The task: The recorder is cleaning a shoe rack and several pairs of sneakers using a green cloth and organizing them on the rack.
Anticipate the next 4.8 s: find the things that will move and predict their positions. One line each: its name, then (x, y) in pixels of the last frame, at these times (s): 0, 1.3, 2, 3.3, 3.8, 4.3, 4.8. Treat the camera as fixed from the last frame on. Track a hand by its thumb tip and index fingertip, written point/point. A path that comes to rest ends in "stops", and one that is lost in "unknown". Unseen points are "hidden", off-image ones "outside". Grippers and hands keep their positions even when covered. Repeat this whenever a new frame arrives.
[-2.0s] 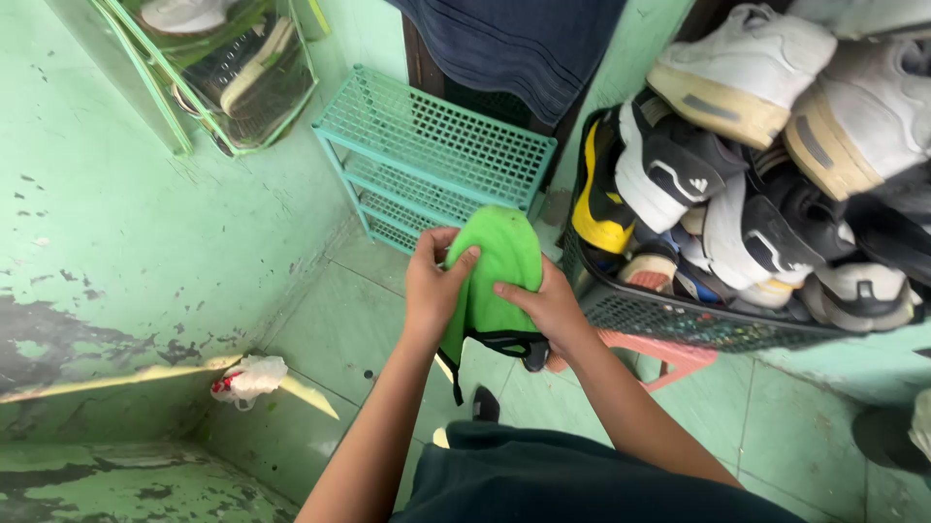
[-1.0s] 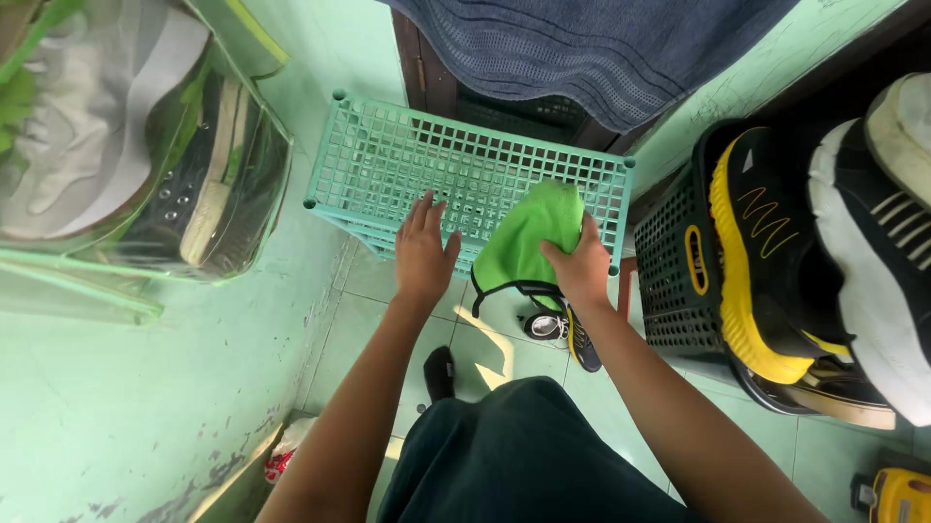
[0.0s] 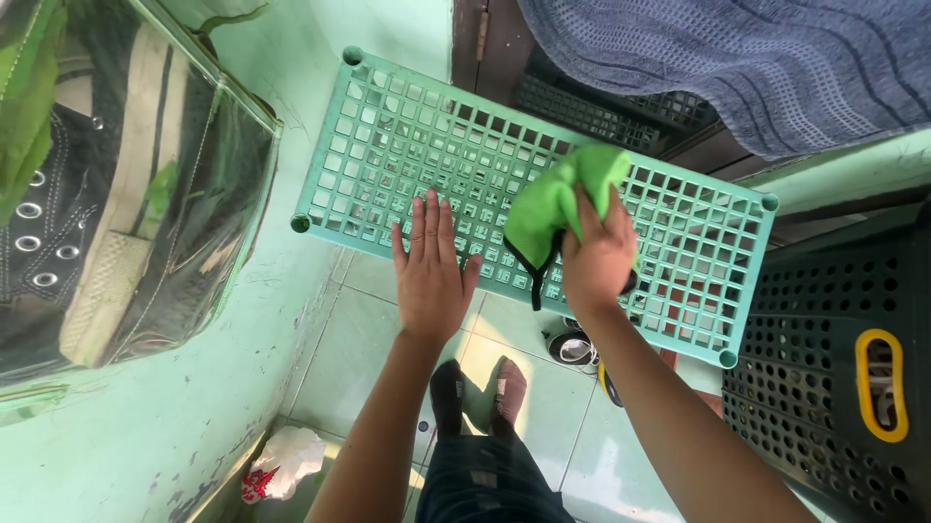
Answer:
green cloth with black trim: (560, 206) (493, 257) (669, 256) (365, 135) (452, 197) (572, 256) (565, 174)
left hand: (478, 254)/(441, 202) (451, 262)/(434, 212) (440, 260)/(429, 211) (326, 298)/(318, 249) (338, 273)/(327, 222) (430, 216)/(412, 163) (424, 201)/(424, 150)
right hand: (574, 235)/(578, 187) (516, 284)/(507, 240) (672, 286)/(689, 248) (379, 151)/(337, 114) (469, 214)/(443, 170) (587, 278)/(585, 231) (579, 192)/(575, 141)

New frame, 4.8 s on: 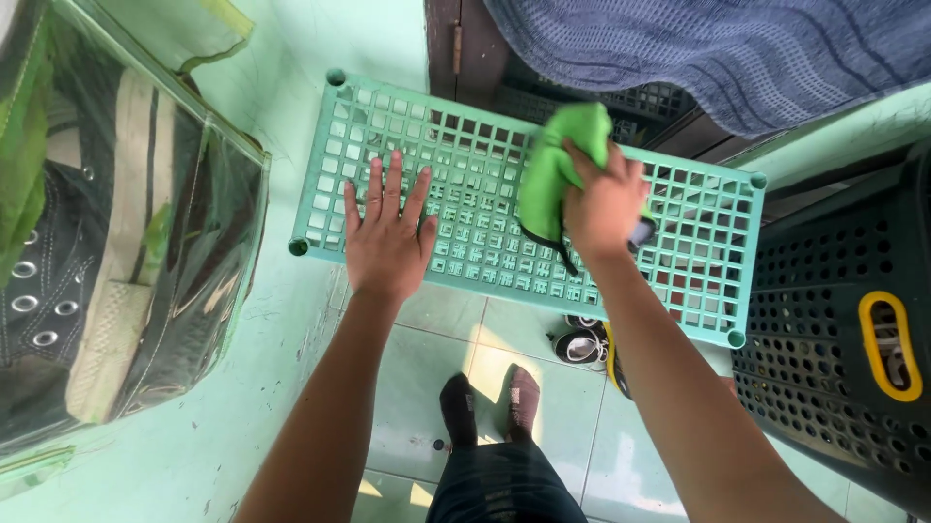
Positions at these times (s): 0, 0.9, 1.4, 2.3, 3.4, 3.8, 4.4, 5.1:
green cloth with black trim: (563, 174) (521, 248) (719, 295) (672, 358) (426, 316) (452, 315) (472, 331) (547, 342)
left hand: (432, 216)/(426, 167) (446, 223)/(440, 173) (453, 242)/(446, 190) (475, 285)/(462, 242) (372, 430)/(353, 391) (363, 422)/(347, 384) (363, 418)/(354, 382) (379, 410)/(370, 373)
right hand: (578, 191)/(569, 142) (541, 256)/(518, 216) (734, 315)/(734, 271) (684, 381)/(683, 340) (451, 339)/(422, 307) (474, 338)/(452, 305) (492, 356)/(479, 318) (547, 369)/(544, 335)

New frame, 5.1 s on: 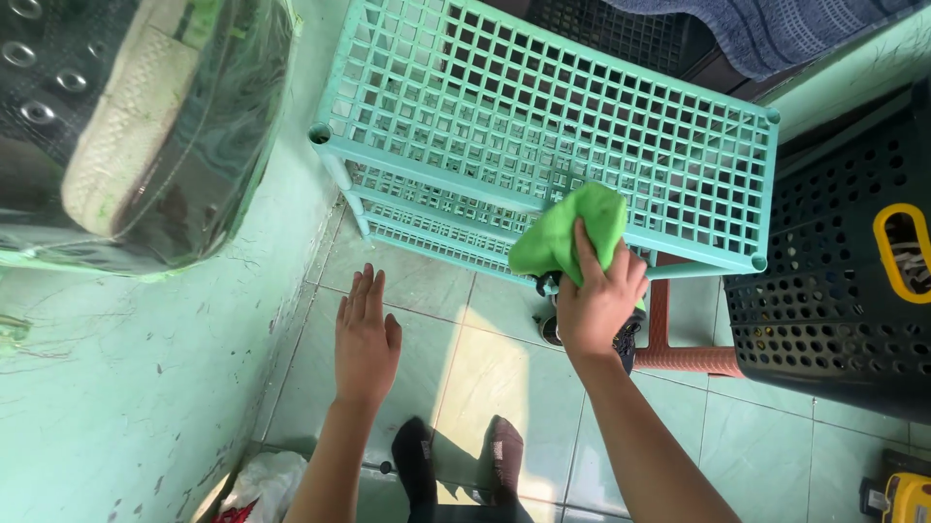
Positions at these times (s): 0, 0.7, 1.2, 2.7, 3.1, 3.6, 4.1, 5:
green cloth with black trim: (573, 237) (532, 235) (444, 223) (467, 209) (564, 212) (421, 201) (563, 211) (395, 176)
left hand: (385, 317)/(378, 273) (414, 254)/(406, 213) (406, 254)/(398, 215) (375, 252)/(378, 209) (379, 252)/(378, 209) (375, 252)/(374, 207) (378, 249)/(375, 207) (378, 252)/(375, 220)
right hand: (572, 272)/(572, 223) (550, 260)/(543, 224) (463, 244)/(450, 212) (490, 213)/(475, 193) (575, 218)/(578, 197) (424, 212)/(434, 184) (561, 217)/(573, 207) (392, 188)/(399, 159)

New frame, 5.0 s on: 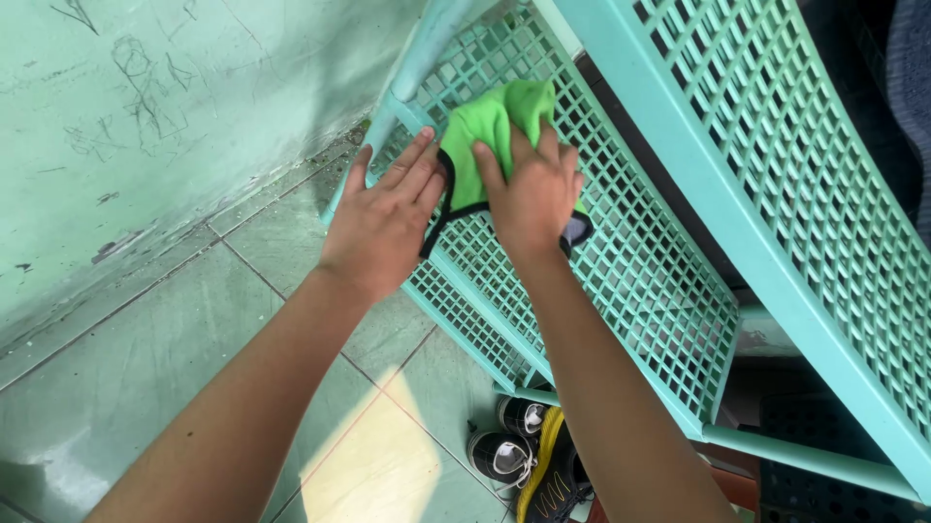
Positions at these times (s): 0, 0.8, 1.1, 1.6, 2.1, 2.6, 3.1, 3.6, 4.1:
green cloth with black trim: (495, 142) (691, 260) (681, 254) (546, 83) (505, 128) (675, 292) (584, 290) (593, 321) (495, 232)
left hand: (412, 210)/(442, 168) (405, 211)/(456, 154) (405, 210)/(456, 154) (406, 213)/(459, 160) (411, 215)/(459, 163) (424, 211)/(471, 163) (422, 220)/(473, 168) (423, 229)/(478, 179) (346, 345)/(367, 278)
right hand: (482, 152)/(512, 128) (681, 259)/(704, 266) (662, 241)/(692, 251) (523, 91)/(541, 66) (500, 150)/(503, 111) (660, 301)/(681, 289) (569, 299)/(595, 282) (569, 330)/(593, 299) (476, 256)/(495, 208)

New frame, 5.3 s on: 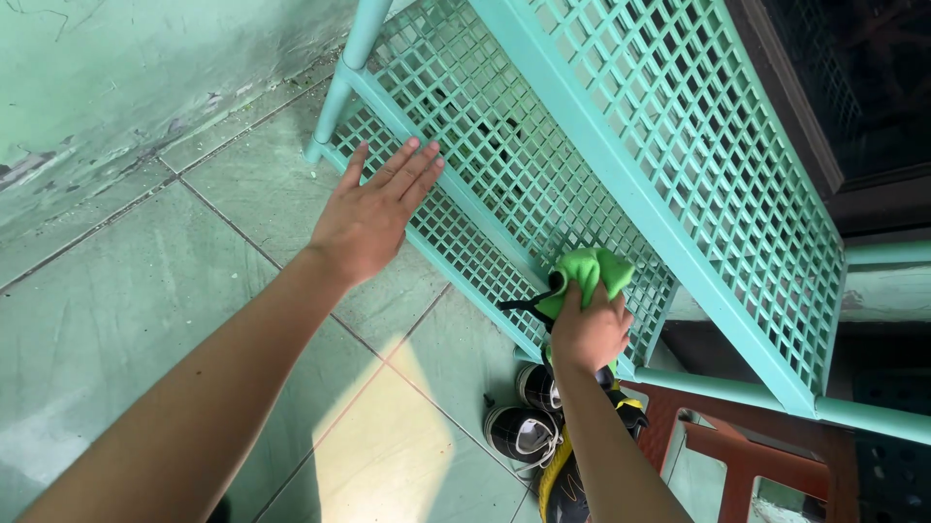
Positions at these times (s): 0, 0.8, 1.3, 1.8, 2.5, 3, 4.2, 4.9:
green cloth with black trim: (585, 283) (526, 205) (533, 248) (410, 205) (469, 189) hidden hidden hidden
left hand: (385, 207)/(438, 159) (380, 184)/(430, 142) (382, 182)/(429, 134) (300, 240)/(322, 167) (350, 124)/(394, 25) unknown
right hand: (568, 283)/(590, 273) (510, 211)/(530, 195) (518, 254)/(543, 236) (400, 220)/(404, 169) (456, 182)/(486, 162) unknown

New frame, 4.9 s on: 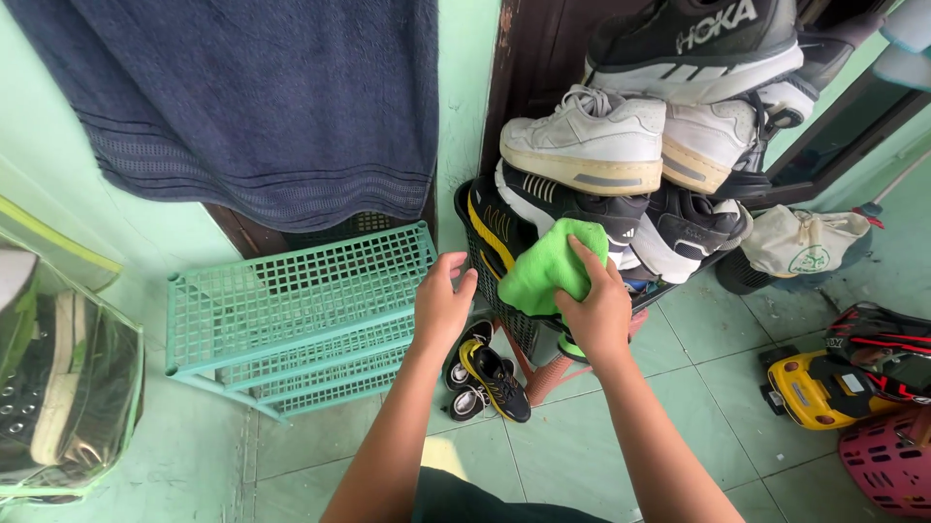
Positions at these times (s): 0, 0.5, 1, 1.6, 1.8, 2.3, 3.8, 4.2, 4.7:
green cloth with black trim: (553, 270) (574, 277) (600, 280) (599, 273) (602, 270) (617, 263) (723, 134) (726, 131) (715, 141)
dark gray Hoka sneaker: (695, 46) (695, 46) (695, 46) (695, 46) (695, 46) (695, 46) outside outside outside
left hand: (473, 271)/(462, 255) (502, 273)/(488, 255) (549, 265)/(522, 236) (562, 261)/(517, 216) (556, 275)/(521, 219) (520, 251)/(517, 217) outside outside (729, 30)/outside
right hand: (558, 294)/(575, 235) (586, 304)/(583, 256) (613, 295)/(646, 251) (618, 281)/(627, 219) (619, 279)/(631, 218) (633, 276)/(648, 217) (734, 150)/(809, 64) (736, 145)/(793, 63) (728, 154)/(775, 67)

